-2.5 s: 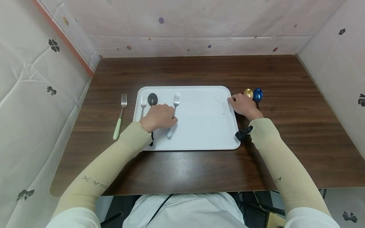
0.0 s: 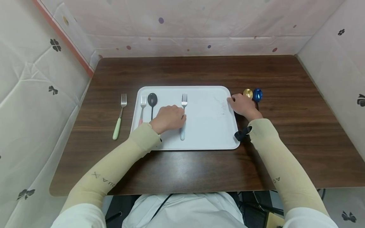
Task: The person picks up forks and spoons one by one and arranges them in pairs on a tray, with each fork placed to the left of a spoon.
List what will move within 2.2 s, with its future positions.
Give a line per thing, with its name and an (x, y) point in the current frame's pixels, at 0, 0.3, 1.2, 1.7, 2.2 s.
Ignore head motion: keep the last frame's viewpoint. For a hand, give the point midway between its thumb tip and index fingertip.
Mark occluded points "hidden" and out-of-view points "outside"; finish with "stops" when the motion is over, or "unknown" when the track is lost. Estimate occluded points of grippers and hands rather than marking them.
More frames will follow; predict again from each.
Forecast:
left hand: (182, 119) (178, 117) (157, 113) (146, 112) unknown

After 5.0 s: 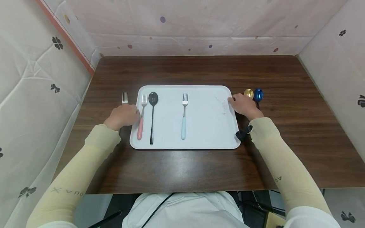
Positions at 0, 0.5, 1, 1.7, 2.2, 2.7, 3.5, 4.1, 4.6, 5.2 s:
metallic blue spoon: (261, 113) (261, 113) (261, 113) (261, 113) (261, 113) (261, 113) (259, 114) (260, 113) (258, 112) (250, 110)
right hand: (233, 100) (233, 101) (236, 103) (250, 102) (261, 104) (265, 107) (263, 108) (265, 110) (262, 108) (252, 107)

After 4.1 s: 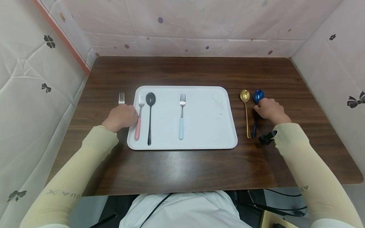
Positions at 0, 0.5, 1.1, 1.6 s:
metallic blue spoon: (256, 113) (255, 112) (247, 111) hidden
right hand: (261, 110) (258, 109) (249, 108) unknown

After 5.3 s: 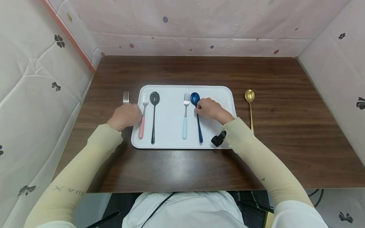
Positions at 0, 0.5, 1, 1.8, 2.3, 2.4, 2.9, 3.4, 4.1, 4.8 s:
metallic blue spoon: (198, 117) (195, 117) (192, 117) stops
right hand: (198, 112) (196, 112) (194, 112) (192, 111) (191, 111) (191, 111) (192, 111) (194, 108) (211, 106) (225, 104)

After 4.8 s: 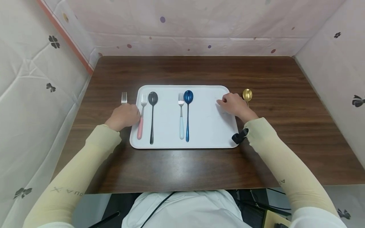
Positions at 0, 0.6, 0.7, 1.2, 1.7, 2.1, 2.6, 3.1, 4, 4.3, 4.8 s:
fork with light green handle: (120, 115) (120, 115) (120, 115) (120, 115) (120, 115) (120, 115) (120, 115) (120, 115) (121, 115) (122, 113) (129, 110)
left hand: (135, 115) (135, 115) (135, 115) (134, 115) (135, 114) (129, 115) (116, 119) (117, 122) (117, 121) (118, 119) (125, 117)
right hand: (223, 104) (233, 106) (234, 106) (233, 106) (232, 105) stops

